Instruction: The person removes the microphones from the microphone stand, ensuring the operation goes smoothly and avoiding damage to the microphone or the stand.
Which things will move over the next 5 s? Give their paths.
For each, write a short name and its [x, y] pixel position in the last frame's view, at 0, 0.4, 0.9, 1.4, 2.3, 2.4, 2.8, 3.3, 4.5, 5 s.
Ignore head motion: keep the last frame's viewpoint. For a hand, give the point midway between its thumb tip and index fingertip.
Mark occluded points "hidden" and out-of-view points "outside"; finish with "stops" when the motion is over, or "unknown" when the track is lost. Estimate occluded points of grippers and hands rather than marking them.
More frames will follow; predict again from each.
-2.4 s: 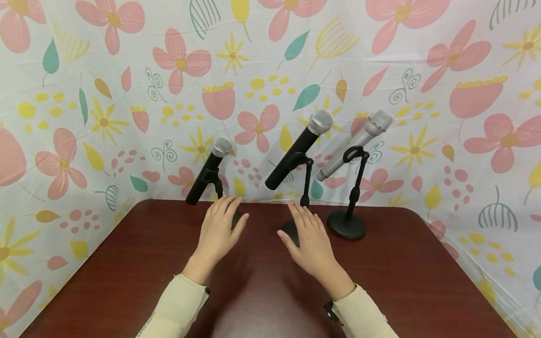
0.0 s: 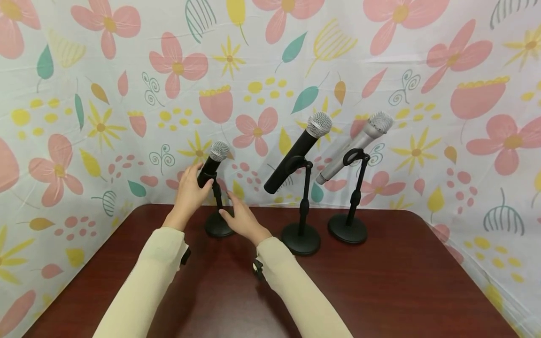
black microphone with silver mesh head: [206, 174] [205, 174] [207, 173] [207, 173] [209, 180] [209, 180] [212, 183] [219, 184] [227, 189] [229, 187]
short black microphone stand with clamp: [219, 201] [219, 201] [220, 201] [221, 201] [221, 207] [221, 207] [225, 210] [233, 211] [241, 220] [244, 218]
left hand: [216, 171] [217, 169] [219, 169] [221, 169] [224, 175] [224, 175] [227, 176] [234, 175] [248, 171] [250, 168]
right hand: [233, 200] [230, 202] [228, 204] [228, 204] [229, 208] [230, 209] [234, 211] [242, 213] [251, 220] [255, 221]

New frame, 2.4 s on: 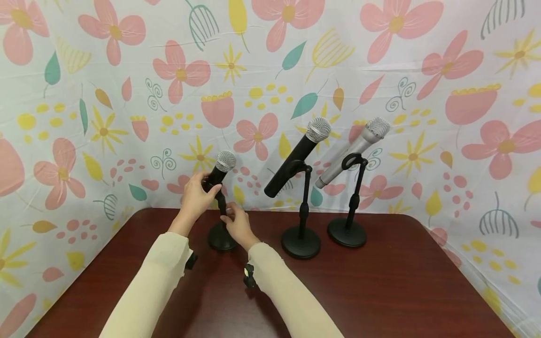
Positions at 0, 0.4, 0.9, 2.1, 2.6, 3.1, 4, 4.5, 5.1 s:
black microphone with silver mesh head: [211, 183] [214, 186] [220, 187] [229, 191] [231, 189] [235, 180] [213, 181] [204, 204] [201, 233]
short black microphone stand with clamp: [222, 209] [226, 212] [234, 214] [244, 221] [247, 219] [250, 218] [248, 215] [246, 214] [246, 210]
left hand: [225, 179] [228, 180] [235, 179] [249, 175] [251, 172] [247, 162] [224, 164] [214, 182] [213, 207]
right hand: [230, 213] [234, 214] [242, 216] [252, 223] [256, 224] [259, 223] [257, 219] [253, 214] [252, 211]

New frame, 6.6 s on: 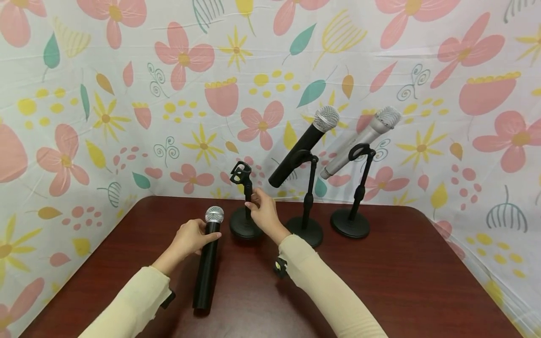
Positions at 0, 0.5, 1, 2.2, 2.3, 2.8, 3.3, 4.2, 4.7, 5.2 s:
black microphone with silver mesh head: [208, 260] [209, 268] [210, 273] [210, 272] [211, 272] [213, 270] [213, 270] [214, 272] stops
short black microphone stand with clamp: [249, 199] [249, 198] [246, 198] [236, 194] [235, 194] [232, 194] [233, 195] [229, 183] stops
left hand: [222, 233] [225, 244] [225, 250] [227, 251] [227, 251] [228, 250] [229, 248] [226, 237] [240, 213] [261, 186]
right hand: [254, 198] [255, 198] [252, 198] [243, 194] [242, 194] [240, 195] [242, 197] [265, 212] [281, 210] [307, 202]

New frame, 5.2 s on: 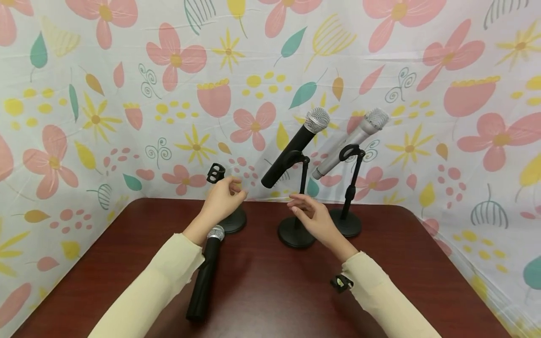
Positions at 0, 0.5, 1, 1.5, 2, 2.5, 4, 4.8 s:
black microphone with silver mesh head: [294, 148] [294, 148] [294, 148] [294, 148] [295, 148] [293, 148] [274, 142] [269, 141]
tall black microphone stand with ring clip: [302, 194] [302, 194] [302, 194] [300, 200] [301, 199] [298, 199] [290, 195] [287, 195]
left hand: [254, 186] [274, 160] [291, 143] [305, 135] [310, 141] [308, 142] [287, 133] [282, 130]
right hand: [299, 202] [321, 193] [317, 196] [309, 201] [309, 201] [304, 202] [296, 199] [293, 198]

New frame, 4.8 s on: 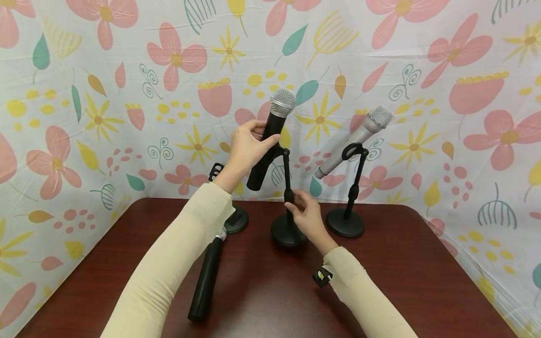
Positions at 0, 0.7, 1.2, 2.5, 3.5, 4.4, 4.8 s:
black microphone with silver mesh head: [270, 141] [250, 118] [247, 170] [239, 240] [234, 262] [232, 275] [232, 275]
left hand: [283, 129] [261, 108] [258, 157] [251, 222] [248, 242] [248, 255] [247, 254]
right hand: [295, 198] [293, 197] [294, 194] [290, 194] [287, 197] [285, 199] [284, 200]

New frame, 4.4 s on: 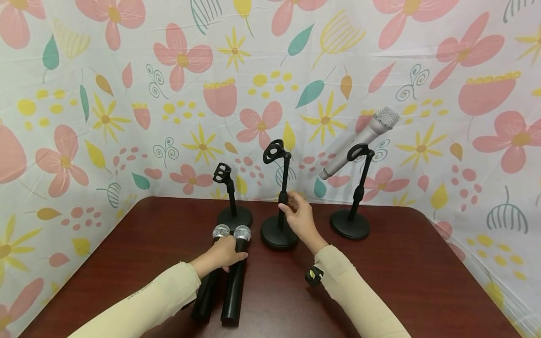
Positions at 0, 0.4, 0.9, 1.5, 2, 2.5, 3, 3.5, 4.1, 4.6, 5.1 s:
tall black microphone stand with ring clip: [283, 197] [282, 198] [282, 198] [280, 197] [275, 193] [274, 191] stops
left hand: [251, 255] [250, 254] [251, 253] [249, 245] [252, 222] [253, 184] [257, 160] [258, 141] [273, 135] [278, 140] [278, 141]
right hand: [289, 200] [288, 201] [288, 201] [286, 200] [281, 196] [280, 193] stops

